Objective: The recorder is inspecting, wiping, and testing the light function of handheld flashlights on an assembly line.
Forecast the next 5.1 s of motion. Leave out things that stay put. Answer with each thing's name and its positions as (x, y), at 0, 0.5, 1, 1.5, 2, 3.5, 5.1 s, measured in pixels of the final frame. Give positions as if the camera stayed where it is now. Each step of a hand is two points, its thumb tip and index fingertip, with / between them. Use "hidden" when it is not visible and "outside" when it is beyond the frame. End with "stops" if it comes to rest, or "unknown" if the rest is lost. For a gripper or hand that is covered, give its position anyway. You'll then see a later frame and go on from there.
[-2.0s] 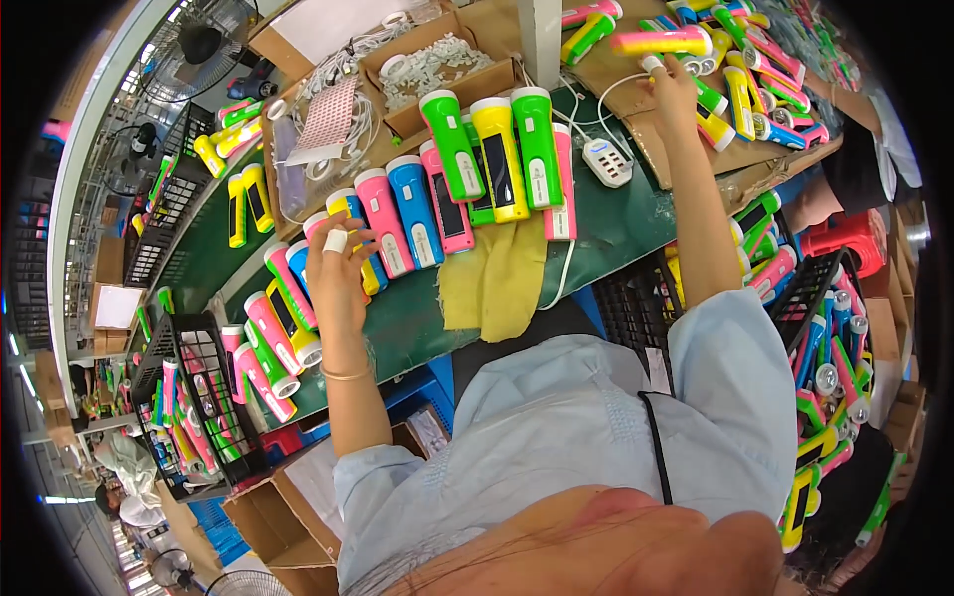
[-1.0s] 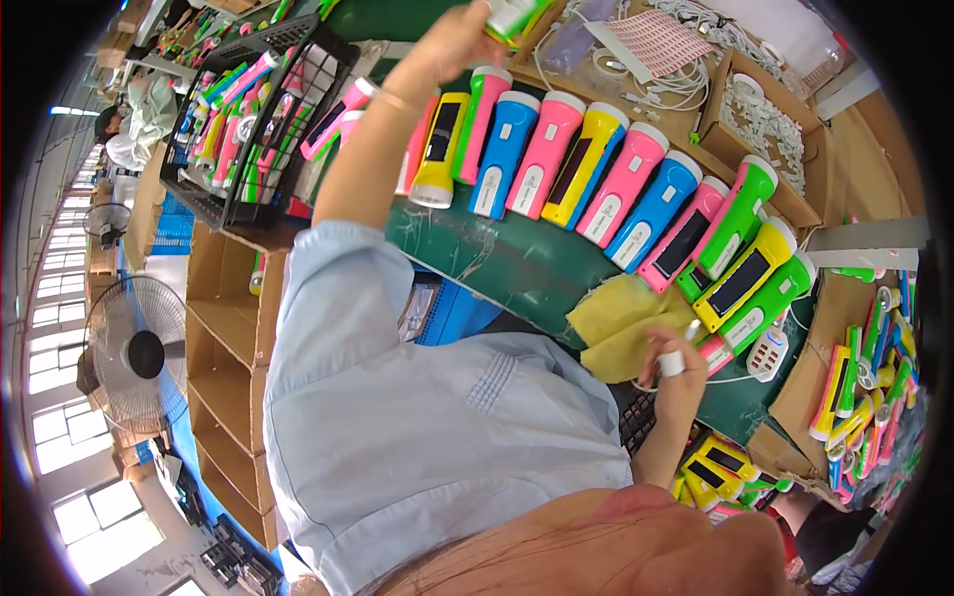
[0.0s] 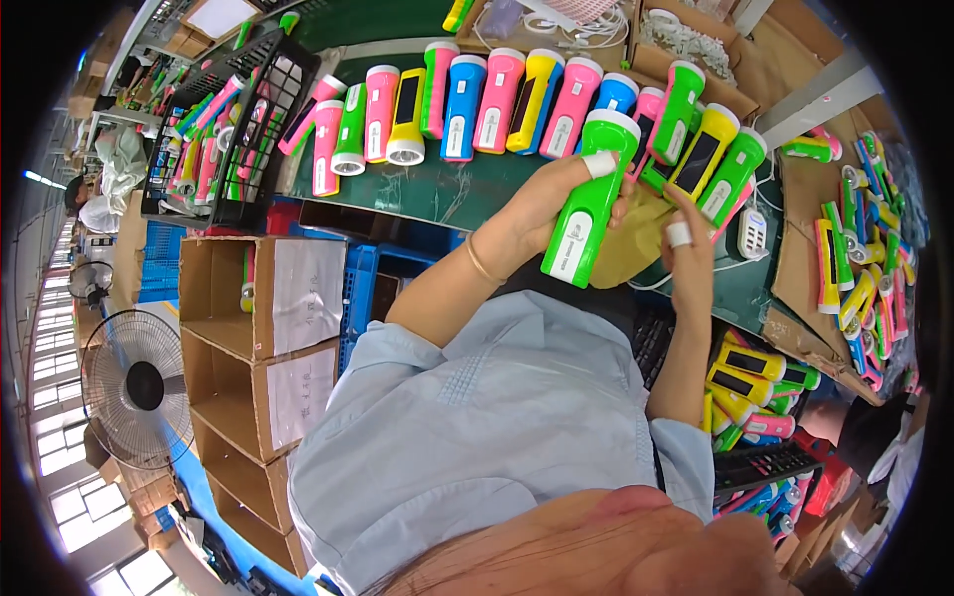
green and yellow flashlight: (590, 198) (606, 207) (607, 261) (607, 239) (613, 222) (643, 267) (601, 207)
white charging cable: (651, 285) (653, 284) (651, 283) (650, 284) (697, 275) hidden (701, 280)
left hand: (611, 156)/(632, 167) (637, 193)/(636, 183) (624, 273)/(622, 225) (632, 243)/(637, 213) (630, 190)/(642, 194) (624, 310)/(656, 250) (613, 163)/(631, 176)
right hand: (676, 216)/(664, 193) (684, 220)/(673, 198) (636, 202)/(624, 203) (663, 185)/(646, 180) (642, 246)/(633, 233) (616, 294)/(615, 240) (635, 254)/(641, 246)

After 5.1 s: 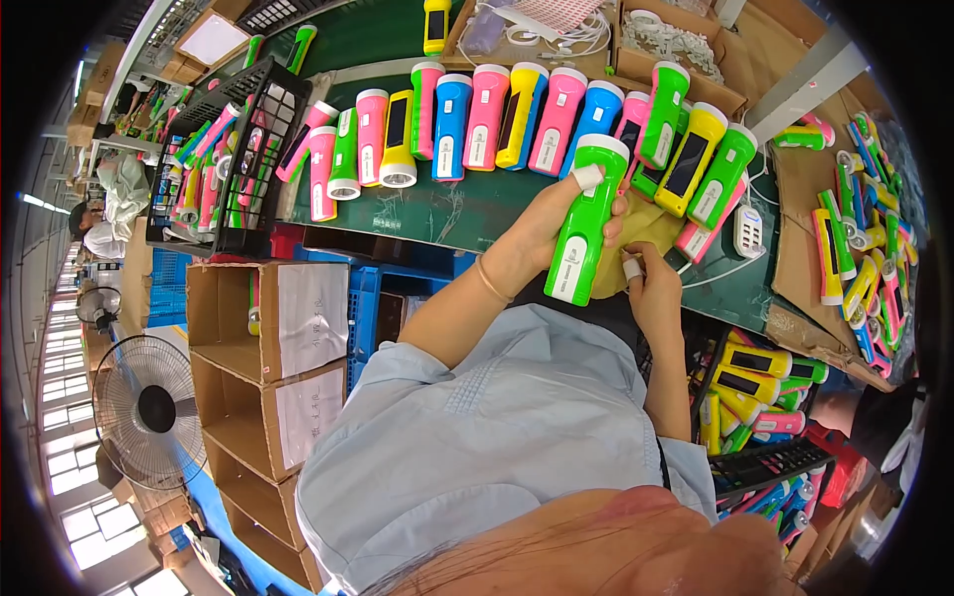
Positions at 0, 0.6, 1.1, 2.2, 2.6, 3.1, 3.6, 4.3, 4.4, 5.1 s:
green and yellow flashlight: (586, 221) (761, 278) (806, 428) hidden hidden hidden hidden hidden hidden hidden
green and yellow flashlight: (435, 24) (435, 24) (439, 31) (399, 128) (483, 136) (600, 178) (589, 116) (550, 149) (555, 158) (592, 228)
white charging cable: (698, 283) (653, 290) (653, 290) (653, 290) (632, 293) (687, 275) (646, 287) stops
left hand: (600, 174)/(618, 185) (662, 178)/(667, 166) (443, 31)/(415, 26) (404, 138)/(421, 134) (492, 144)/(498, 125) (610, 156)/(621, 155) (581, 165)/(570, 106) (564, 133)/(578, 130) (571, 144)/(583, 137) (615, 243)/(614, 197)
right hand: (630, 262)/(636, 253) (744, 302)/(729, 285) (791, 409)/(780, 425) (289, 1)/(294, 7) (618, 229)/(620, 195) (627, 250)/(626, 221) (685, 47)/(670, 38) (682, 57)/(680, 49) (684, 75)/(681, 66) (629, 219)/(623, 207)

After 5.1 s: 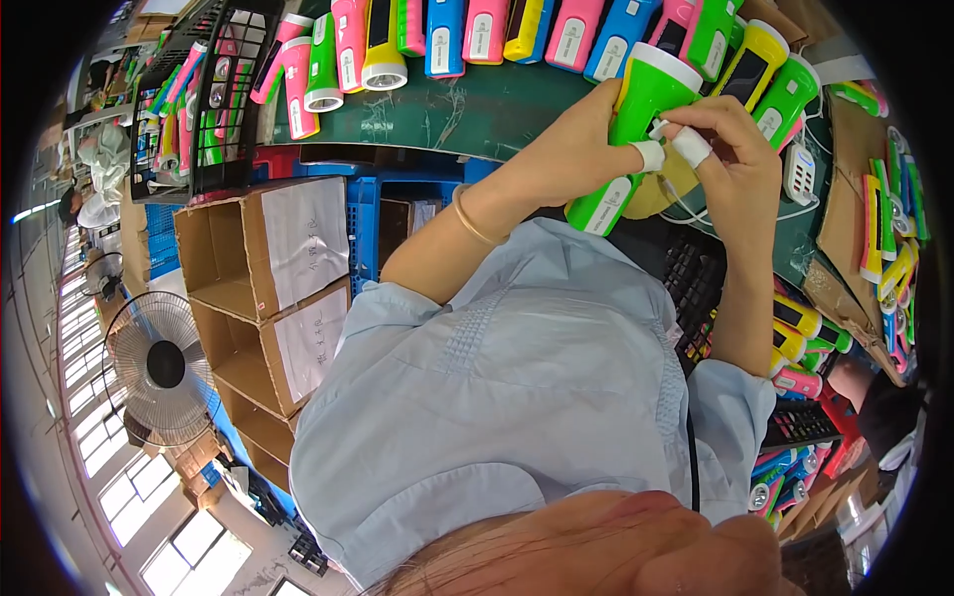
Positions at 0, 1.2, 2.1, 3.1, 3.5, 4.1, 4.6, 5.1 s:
green and yellow flashlight: (629, 139) (639, 87) (634, 81) (625, 70) (649, 112) (640, 101) stops
white charging cable: (683, 218) (676, 220) (680, 222) (678, 220) (686, 220) (679, 219) (713, 201) (713, 201)
left hand: (656, 160)/(655, 104) (651, 47)/(665, 66) (652, 32)/(670, 50) (628, 29)/(654, 34) (674, 124)/(664, 56) (672, 130)/(629, 54) (657, 60)/(647, 40) (606, 19)/(641, 33)
right hand: (676, 134)/(669, 118) (681, 192)/(678, 181) (669, 138)/(661, 120) (681, 142)/(668, 117) (714, 155)/(696, 166) (677, 103)/(685, 122) (719, 136)/(704, 100) (633, 112)/(637, 98)

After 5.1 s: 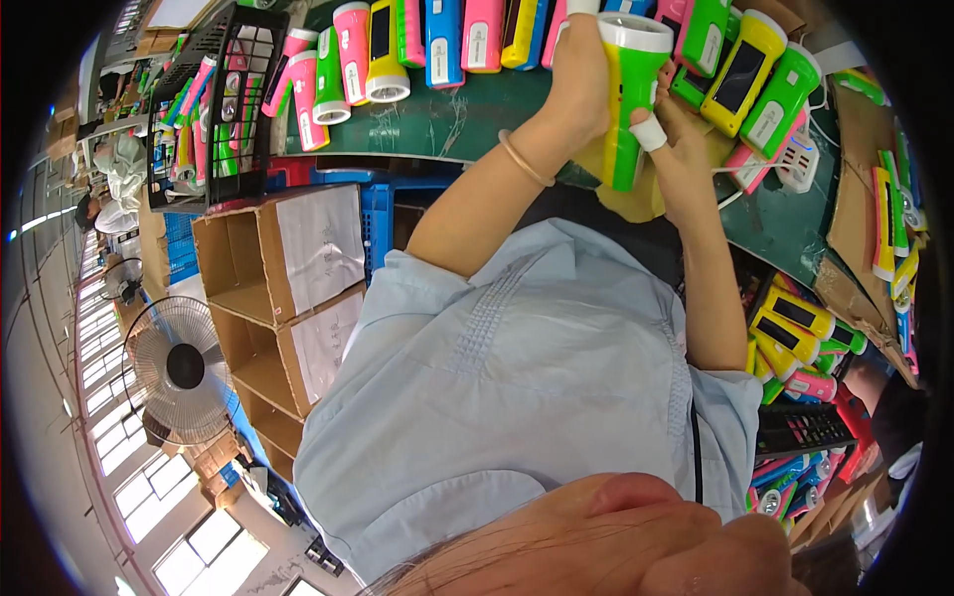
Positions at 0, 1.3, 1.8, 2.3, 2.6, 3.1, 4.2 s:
yellow and green flashlight: hidden outside (672, 147) (608, 133) (627, 124) (599, 48) (628, 36)
white charging cable: (729, 201) (729, 201) (708, 213) (689, 224) (748, 205) (691, 220) (700, 209)
white charging cable: (741, 168) hidden hidden hidden hidden hidden (811, 145)
left hand: (596, 20)/(632, 32) outside (611, 152)/(665, 177) (635, 101)/(654, 108) (643, 77)/(672, 92) (608, 13)/outside (710, 59)/(689, 3)

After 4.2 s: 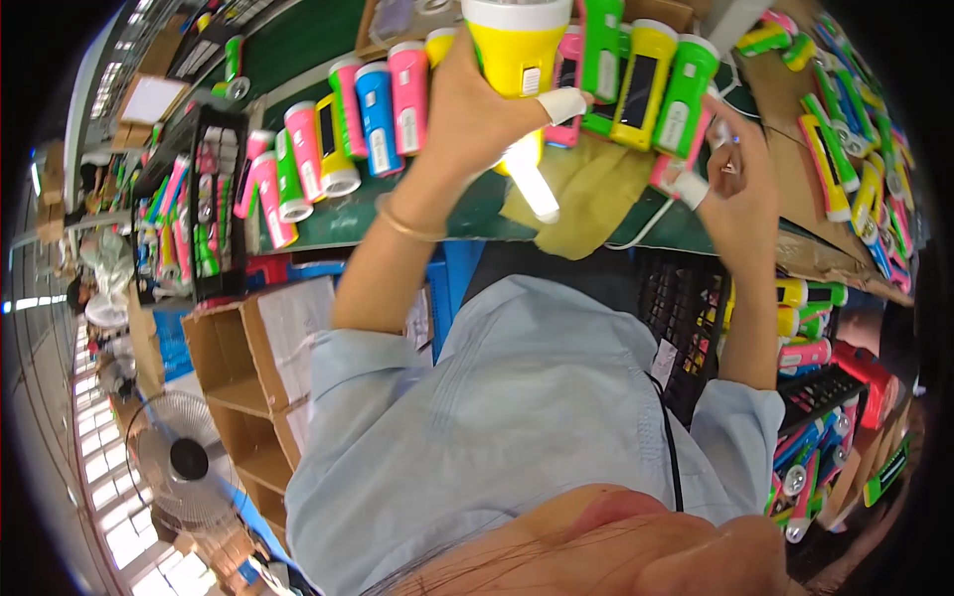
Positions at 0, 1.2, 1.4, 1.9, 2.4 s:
yellow and green flashlight: (520, 92) (753, 87) stops
yellow and pink flashlight: (824, 168) (823, 190) (823, 189) (821, 187) (843, 174)
white charging cable: (723, 127) (763, 242) stops
left hand: (584, 89)/(560, 42) (814, 170)/(826, 162) (810, 169)/(818, 170) (810, 166)/(822, 172) (835, 184)/(834, 181)
right hand: (676, 166)/(702, 104) (822, 202)/(835, 184) (822, 199)/(835, 183) (827, 209)/(839, 191) (843, 200)/(843, 199)

